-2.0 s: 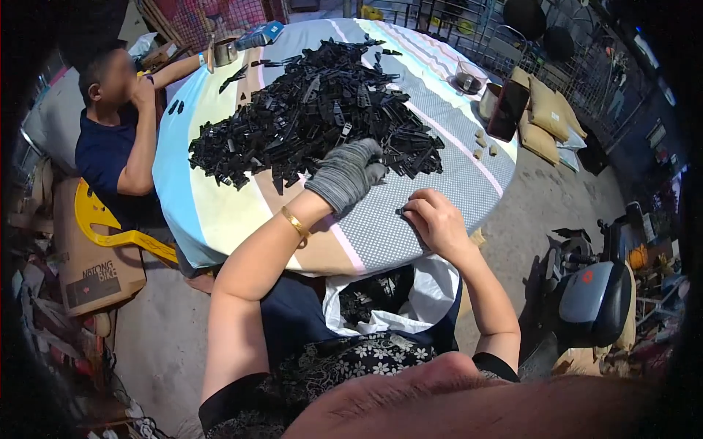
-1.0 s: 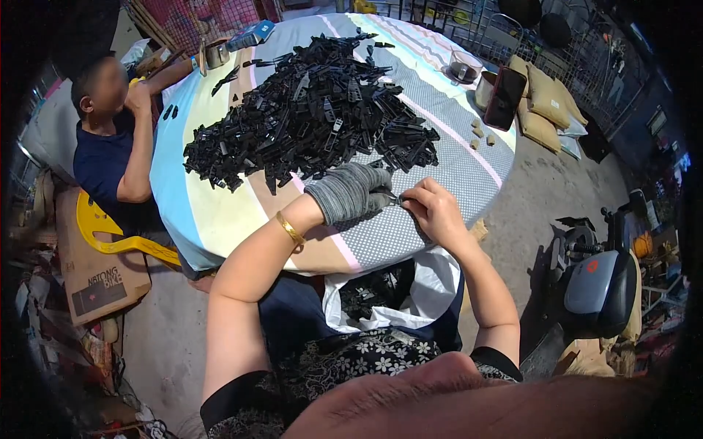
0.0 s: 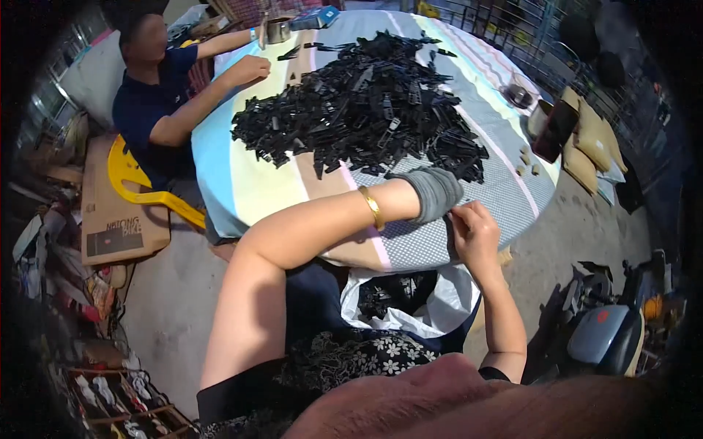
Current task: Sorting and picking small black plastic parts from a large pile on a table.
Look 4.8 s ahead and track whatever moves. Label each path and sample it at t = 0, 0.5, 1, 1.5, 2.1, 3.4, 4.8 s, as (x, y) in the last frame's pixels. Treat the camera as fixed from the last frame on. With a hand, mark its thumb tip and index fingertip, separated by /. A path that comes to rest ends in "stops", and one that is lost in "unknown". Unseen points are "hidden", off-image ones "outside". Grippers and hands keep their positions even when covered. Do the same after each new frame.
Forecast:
black plastic clip: (450, 215) (448, 214) (433, 256) hidden hidden hidden hidden
black plastic clip: hidden hidden hidden (433, 172) (426, 191) (440, 206) (442, 207)
left hand: (444, 206)/(443, 200) (441, 212)/(453, 193) (434, 215)/(453, 174) (423, 173)/(417, 163) (407, 143)/(411, 128) (446, 191)/(449, 181) (427, 214)/(427, 200)
right hand: (452, 218)/(454, 214) (451, 219)/(455, 212) (445, 265)/(451, 255) (435, 186)/(434, 173) (432, 197)/(432, 188) (446, 217)/(448, 206) (447, 217)/(451, 209)

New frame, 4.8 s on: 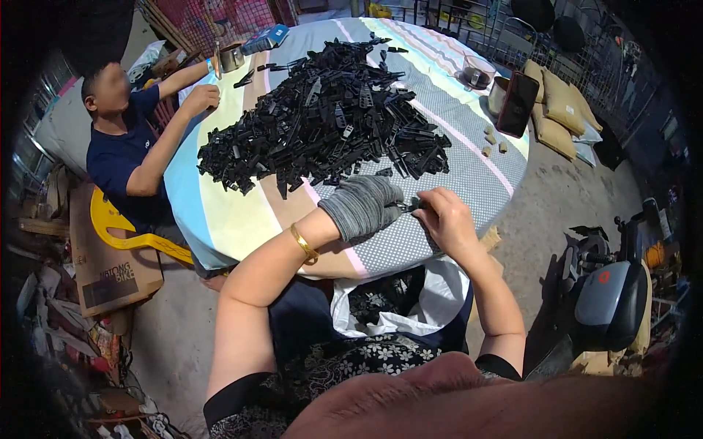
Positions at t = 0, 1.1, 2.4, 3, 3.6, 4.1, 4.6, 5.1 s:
black plastic clip: hidden hidden (430, 165) (420, 197) (418, 201) (415, 215) (412, 212) (419, 222)
left hand: (397, 214)/(396, 200) (409, 205)/(402, 201) (354, 165)/(352, 152) (403, 197)/(404, 181) (409, 211)/(404, 196) (407, 220)/(400, 207) (410, 223)/(395, 209) (413, 218)/(405, 209)
right hand: (419, 213)/(421, 205) (424, 214)/(428, 207) (433, 172)/(436, 165) (428, 209)/(430, 199) (435, 211)/(434, 204) (427, 221)/(425, 212) (423, 218)/(422, 209) (420, 221)/(424, 215)

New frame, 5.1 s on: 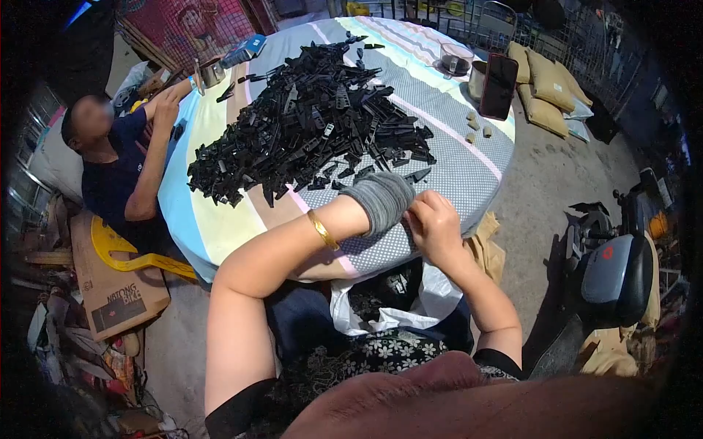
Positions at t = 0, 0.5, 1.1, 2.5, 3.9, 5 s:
black plastic clip: (405, 215) (403, 207) (403, 217) (397, 237) (397, 237) (378, 231)
black plastic clip: (417, 176) (417, 176) (417, 176) (411, 195) (424, 199) (379, 226)
left hand: (400, 213)/(391, 203) (397, 211)/(389, 202) (409, 231)/(426, 196) (399, 202)/(393, 191) (411, 199)/(406, 196) (360, 154)/(372, 133)
right hand: (406, 215)/(409, 207) (404, 211)/(406, 207) (403, 222)/(405, 214) (422, 202)/(420, 195) (425, 208)/(424, 200) (396, 235)/(400, 225)

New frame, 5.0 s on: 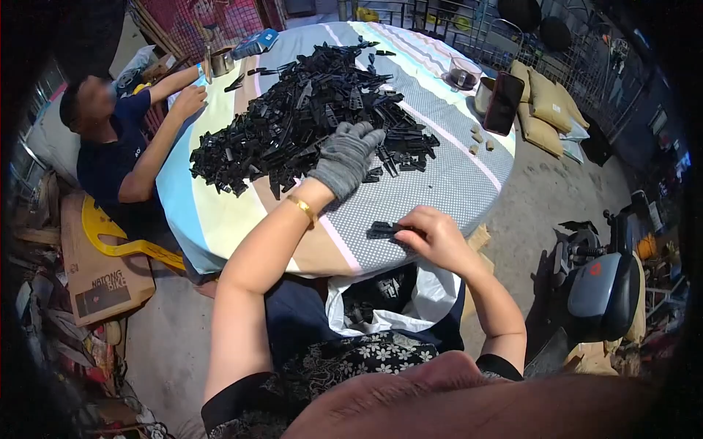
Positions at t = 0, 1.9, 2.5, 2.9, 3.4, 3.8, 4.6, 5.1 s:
black plastic clip: hidden (416, 188) (403, 196) (404, 196) (406, 195) (405, 190) (407, 198) (404, 210)
left hand: (371, 157)/(384, 137) (384, 199)/(386, 182) (389, 188)/(389, 175) (394, 192)/(388, 182) (395, 198)/(390, 188) (404, 199)/(395, 186) (400, 204)/(394, 187) (409, 223)/(422, 180)
right hand: (401, 237)/(406, 228) (417, 195)/(425, 186) (412, 207)/(409, 197) (414, 201)/(412, 192) (415, 202)/(413, 188) (412, 198)/(410, 192) (413, 204)/(415, 200) (403, 208)/(411, 213)

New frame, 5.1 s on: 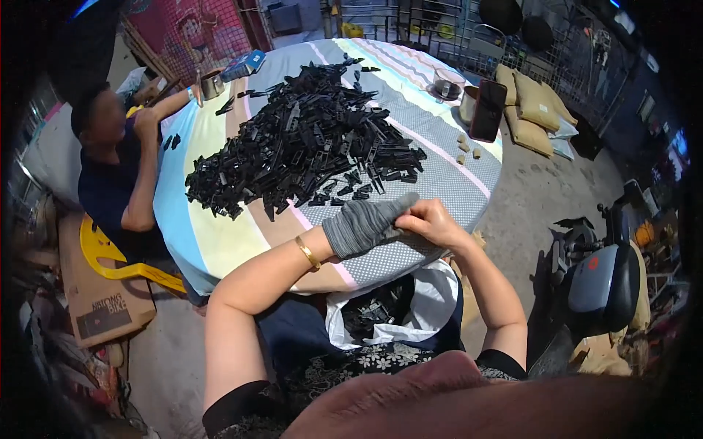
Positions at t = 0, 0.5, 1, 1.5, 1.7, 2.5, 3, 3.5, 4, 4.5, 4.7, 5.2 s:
black plastic clip: hidden hidden (407, 182) (397, 219) (388, 223) (387, 220) (390, 212) (395, 218) (392, 219) (392, 265) hidden hidden
left hand: (401, 236)/(411, 193) (327, 172)/(310, 156) (373, 198)/(373, 185) (375, 223)/(379, 210) (376, 226)/(375, 217) (372, 225)/(373, 215) (384, 221)/(378, 213) (387, 222)/(379, 212) (394, 227)/(404, 197) (362, 193)/(363, 172) (357, 183)/(354, 174) (364, 195)/(367, 180)
right hand: (394, 222)/(402, 226) (410, 258)/(414, 250) (411, 187)/(412, 179) (411, 217)/(405, 210) (409, 225)/(398, 218) (399, 224)/(398, 216) (397, 221)/(398, 211) (400, 223)/(403, 218) (395, 222)/(396, 215) (405, 266)/(406, 253) (406, 223)/(402, 210) (402, 194)/(402, 192)

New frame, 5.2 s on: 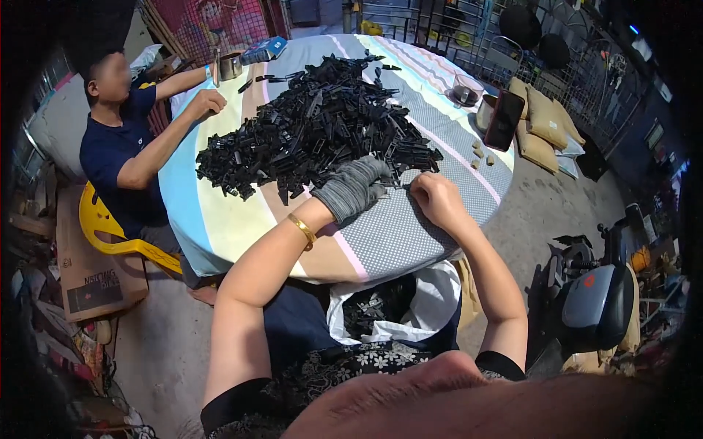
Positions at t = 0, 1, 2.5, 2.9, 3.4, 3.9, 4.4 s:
black plastic clip: (408, 188) (404, 202) (408, 208) (401, 221) hidden hidden hidden
black plastic clip: hidden hidden hidden hidden hidden (423, 173) (411, 212)
left hand: (379, 189)/(383, 175) (388, 210)/(385, 200) (404, 216)/(420, 179) (403, 228)/(423, 192) (354, 153)/(359, 131) (356, 159)/(365, 137) (387, 211)/(392, 197)
right hand: (415, 191)/(416, 190) (409, 210)/(409, 200) (411, 212)/(412, 205) (404, 222)/(407, 213) (421, 219)/(422, 212) (428, 179)/(429, 173) (417, 218)/(414, 211)

